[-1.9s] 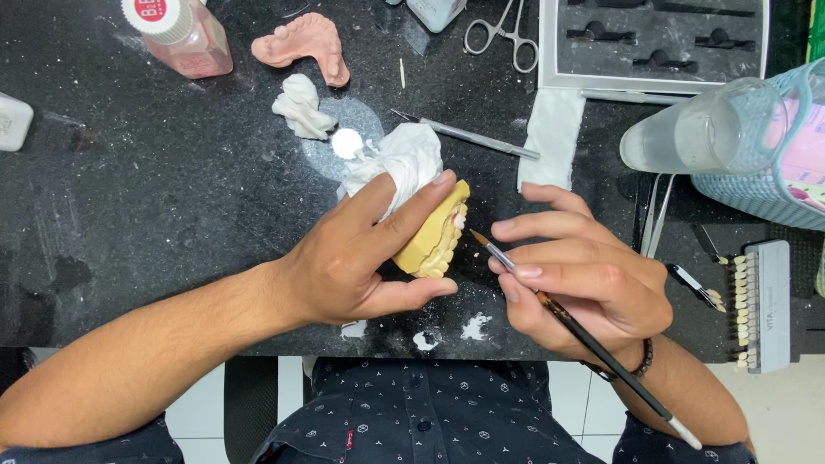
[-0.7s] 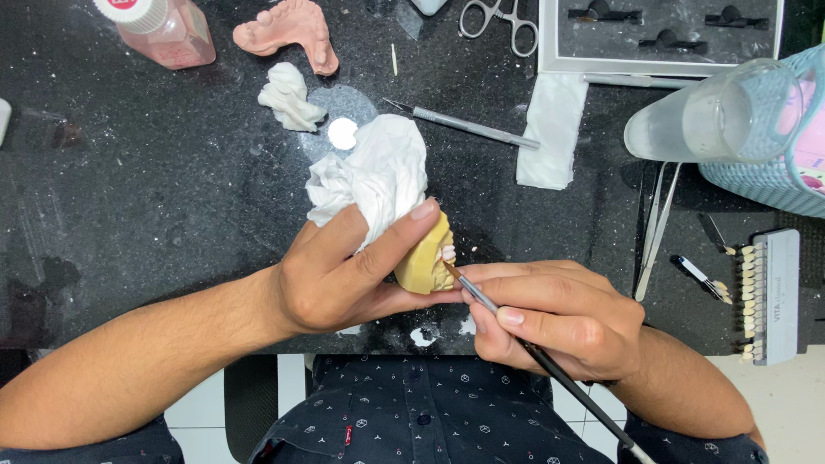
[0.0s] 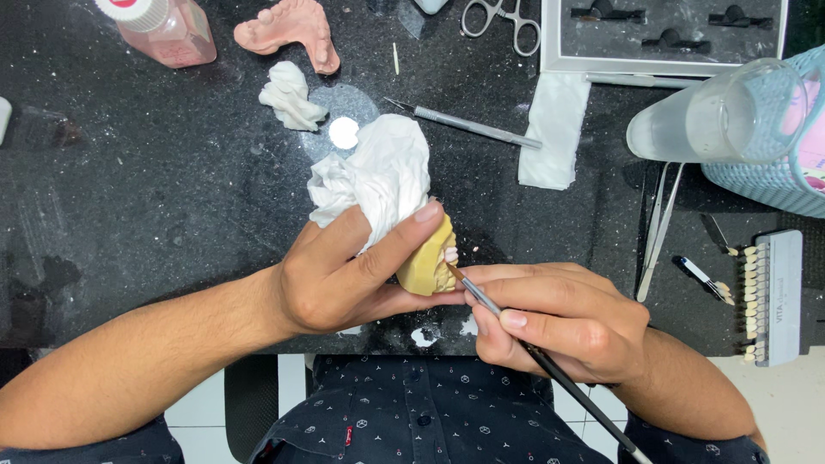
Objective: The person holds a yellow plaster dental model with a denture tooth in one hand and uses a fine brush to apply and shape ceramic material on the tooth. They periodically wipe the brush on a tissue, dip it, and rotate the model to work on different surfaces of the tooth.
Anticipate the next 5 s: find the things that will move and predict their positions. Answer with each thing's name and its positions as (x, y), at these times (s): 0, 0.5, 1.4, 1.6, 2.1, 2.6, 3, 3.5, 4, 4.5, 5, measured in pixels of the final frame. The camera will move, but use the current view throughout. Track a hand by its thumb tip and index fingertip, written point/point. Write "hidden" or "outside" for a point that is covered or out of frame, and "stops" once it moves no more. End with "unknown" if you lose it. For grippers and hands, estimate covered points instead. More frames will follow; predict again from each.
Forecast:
yellow plaster dental model: (429, 260) (430, 263) (395, 285) (396, 286) (398, 288) (400, 281) (402, 280) (400, 277) stops
fine black-handled brush: (558, 374) (562, 372) (579, 363) (582, 363) (590, 363) (565, 377) (564, 375) (566, 371) (568, 364) (569, 367) (579, 347)
large crumpled white tissue: (376, 170) (380, 174) (401, 196) (403, 197) (405, 199) (403, 194) (403, 192) (404, 193) (394, 190) (395, 190) (422, 248)
left hand: (456, 288)/(434, 206) (451, 297)/(433, 207) (388, 316)/(402, 259) (385, 316)/(402, 260) (386, 318)/(403, 260) (395, 316)/(400, 250) (399, 317)/(401, 250) (398, 311)/(402, 245) (397, 304)/(400, 243) (398, 303)/(401, 245) (376, 293)/(401, 274)
right hand: (472, 311)/(513, 300) (487, 315)/(528, 309) (463, 299)/(502, 296) (465, 302)/(503, 297) (469, 303)/(506, 298) (470, 311)/(503, 299) (465, 313)/(497, 299) (472, 308)/(504, 294) (462, 305)/(495, 291) (461, 305)/(492, 293) (470, 342)/(480, 320)

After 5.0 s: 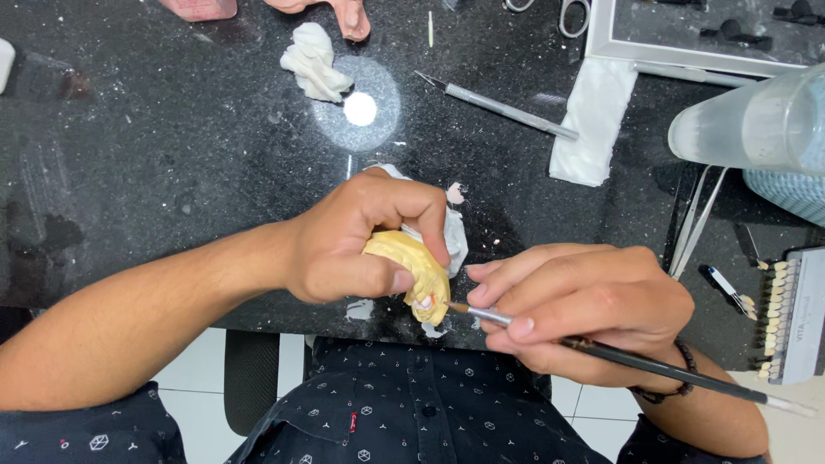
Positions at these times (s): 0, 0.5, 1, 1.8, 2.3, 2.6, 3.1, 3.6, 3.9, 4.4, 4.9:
yellow plaster dental model: (418, 268) (411, 296) (412, 299) (413, 301) (399, 332) stops
fine black-handled brush: (627, 358) (579, 384) (575, 395) (585, 383) (586, 403) (579, 403) stops
large crumpled white tissue: (450, 236) (411, 254) (412, 255) (415, 254) (407, 277) (409, 279) (412, 280) stops
left hand: (398, 280)/(424, 262) (388, 298)/(423, 293) (390, 299)/(421, 293) (394, 305)/(419, 301) (396, 311)/(419, 326) (400, 311)/(424, 326) (396, 307)/(425, 326) (400, 308)/(428, 327) (402, 313)/(428, 329) stops
right hand: (500, 341)/(516, 320) (473, 349)/(483, 339) (474, 368)/(489, 353) (475, 362)/(483, 350) (471, 382)/(491, 367) (457, 378)/(473, 367) (454, 376)/(473, 365) (458, 376)/(475, 365) stops

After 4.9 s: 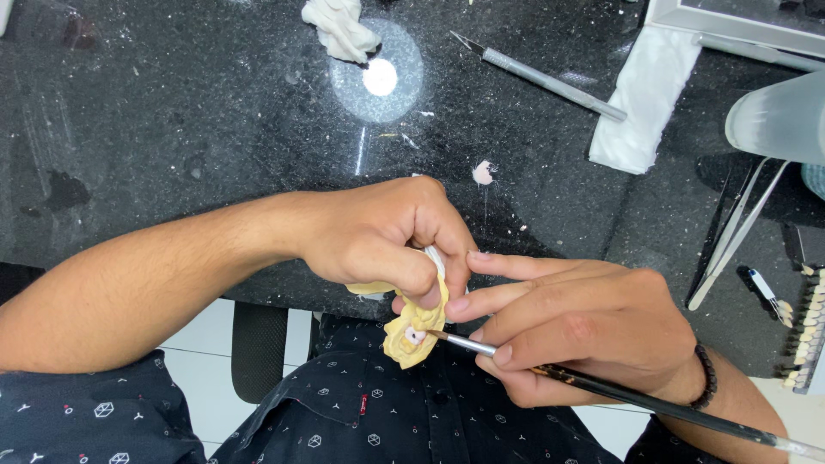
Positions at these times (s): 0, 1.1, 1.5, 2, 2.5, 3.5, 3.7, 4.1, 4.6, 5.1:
yellow plaster dental model: (419, 316) (453, 205) (454, 206) (456, 207) (458, 210) (461, 217) (462, 209) (454, 232) (450, 226) (461, 178)
fine black-handled brush: (616, 392) (637, 352) (628, 353) (635, 351) (632, 353) (636, 363) (649, 353) (679, 325) (675, 329) (717, 289)
large crumpled white tissue: (436, 258) (485, 150) (482, 141) (483, 140) (482, 135) (478, 123) (479, 122) (492, 197) (486, 202) (469, 198)
left hand: (421, 294)/(450, 311) (444, 230)/(480, 174) (444, 238)/(471, 176) (446, 238)/(468, 175) (448, 243)/(473, 175) (452, 258)/(479, 178) (444, 241)/(474, 168) (440, 212)/(478, 222) (447, 231)/(473, 227) (444, 166)/(483, 144)
right hand: (485, 359)/(509, 352) (539, 263)/(576, 250) (531, 268)/(567, 257) (539, 264)/(577, 253) (537, 265)/(574, 254) (531, 277)/(572, 258) (563, 273)/(599, 255) (560, 277)/(586, 258) (547, 271)/(574, 273) (625, 221)/(655, 207)

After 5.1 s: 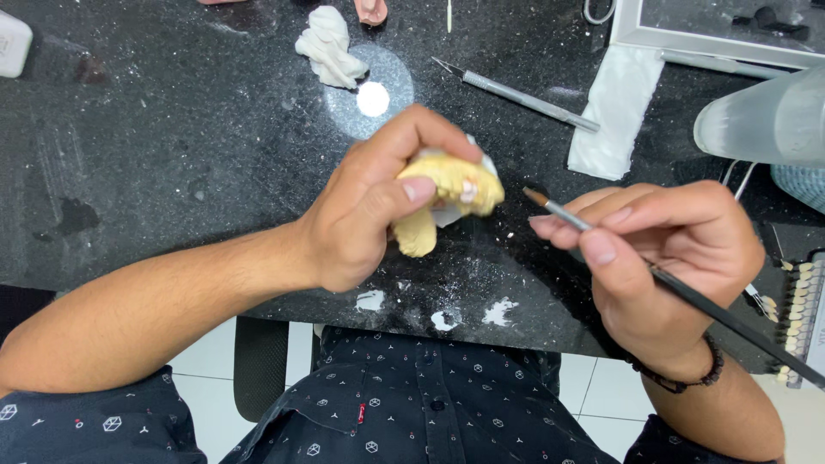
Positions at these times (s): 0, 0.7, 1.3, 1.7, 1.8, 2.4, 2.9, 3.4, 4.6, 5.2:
yellow plaster dental model: (443, 193) (495, 203) (496, 198) (495, 194) (495, 194) (512, 197) (506, 193) (509, 216) (479, 176) (463, 169)
fine black-handled brush: (678, 286) (730, 304) (690, 329) (694, 333) (693, 332) (715, 359) (699, 338) (705, 364) outside outside
large crumpled white tissue: (451, 211) (517, 226) (525, 151) (528, 144) (529, 143) (516, 117) (532, 146) (507, 123) (523, 178) (522, 178)
left hand: (426, 183)/(463, 161) (488, 213)/(544, 106) (477, 190)/(507, 118) (472, 171)/(510, 121) (474, 172)/(511, 119) (482, 237)/(526, 141) (469, 206)/(538, 122) (483, 268)/(546, 161) (447, 173)/(515, 113) (436, 137)/(484, 83)
right hand: (594, 227)/(620, 213) (653, 198)/(674, 199) (596, 231)/(627, 222) (599, 238)/(627, 227) (599, 236)/(628, 226) (623, 263)/(651, 249) (602, 241)/(642, 235) (587, 261)/(625, 261) outside outside

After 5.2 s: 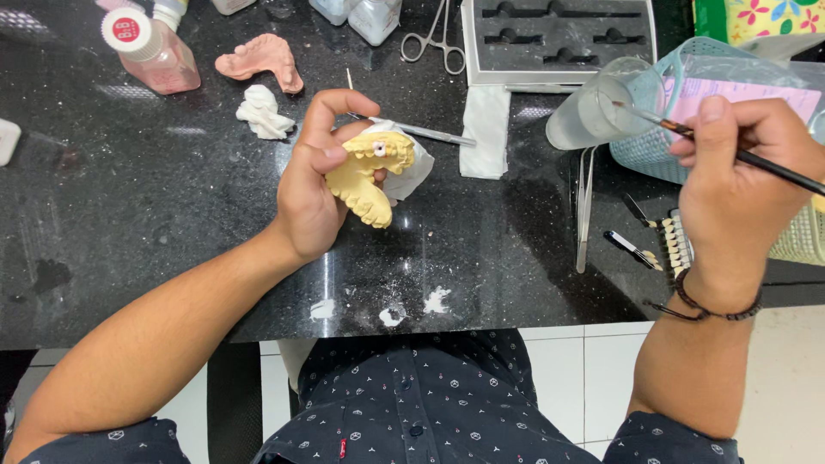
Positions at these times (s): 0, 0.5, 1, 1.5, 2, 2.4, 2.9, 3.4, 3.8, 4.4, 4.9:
yellow plaster dental model: (365, 170) (361, 159) (355, 154) (358, 146) (397, 171) (411, 202) (409, 199) (397, 180) (379, 161) (386, 209) (386, 215)
fine black-handled brush: (740, 155) (710, 223) (536, 209) (582, 216) (624, 241) (565, 264) (561, 272) (580, 257) (576, 250) (575, 259) (574, 259)
large crumpled white tissue: (409, 170) (407, 169) (396, 157) (387, 152) (362, 103) (386, 125) (385, 127) (374, 122) (399, 165) (396, 147) (391, 147)
left hand: (338, 147)/(367, 110) (329, 136)/(365, 103) (325, 133)/(355, 95) (326, 134)/(355, 90) (398, 210)/(400, 125) (397, 241)/(423, 152) (399, 239)/(424, 148) (383, 215)/(411, 132) (347, 166)/(406, 116) (374, 235)/(385, 165) (375, 242)/(387, 169)
right hand: (707, 126)/(698, 144) (685, 170)/(688, 167) (509, 190)/(513, 178) (544, 170)/(556, 175) (540, 202)/(549, 184) (485, 214)/(510, 205) (471, 216)/(492, 211) (512, 199)/(545, 193) (513, 187)/(542, 184) (466, 231)/(485, 221) (458, 225)/(477, 228)

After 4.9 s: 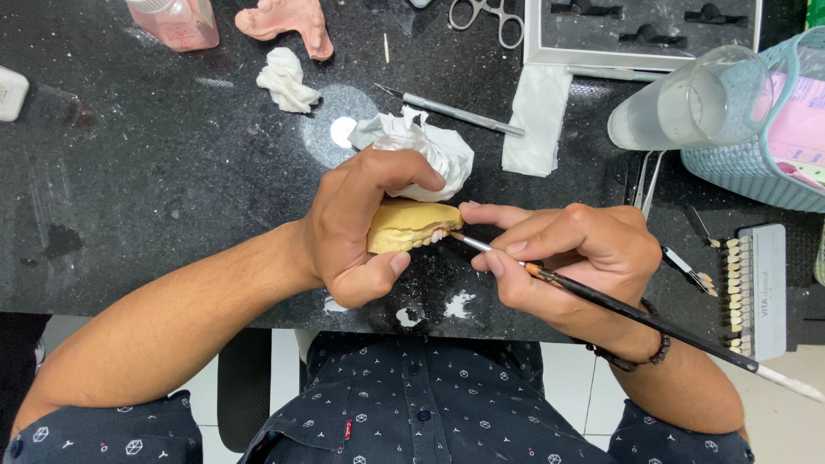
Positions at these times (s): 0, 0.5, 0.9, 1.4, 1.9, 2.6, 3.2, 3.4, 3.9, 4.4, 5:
yellow plaster dental model: (412, 224) (413, 225) (412, 227) (414, 220) (406, 154) (421, 180) (422, 225) (445, 231) (449, 228) (465, 225) (409, 249)
fine black-handled brush: (629, 312) (626, 312) (625, 315) (636, 313) (600, 264) (576, 277) (563, 250) (584, 239) (579, 236) (583, 270) (542, 303)
large crumpled white tissue: (425, 147) (426, 149) (426, 149) (429, 149) (449, 155) (473, 232) (415, 165) (439, 165) (448, 180) (471, 176) (469, 260)
left hand: (396, 251)/(418, 174) (396, 252)/(418, 176) (395, 253)/(420, 178) (401, 243)/(423, 163) (377, 143)/(439, 89) (433, 247)/(478, 139) (458, 254)/(401, 171) (458, 258)/(410, 188) (461, 257)/(446, 162) (459, 273)/(468, 157) (360, 275)/(481, 233)
right hand: (493, 248)/(516, 255) (492, 248)/(514, 254) (492, 252)/(514, 255) (504, 253)/(535, 252) (531, 194)/(547, 179) (539, 207)/(553, 193) (464, 214)/(472, 182) (486, 188)/(498, 165) (488, 194)/(503, 165) (497, 240)/(551, 207) (451, 277)/(509, 265)

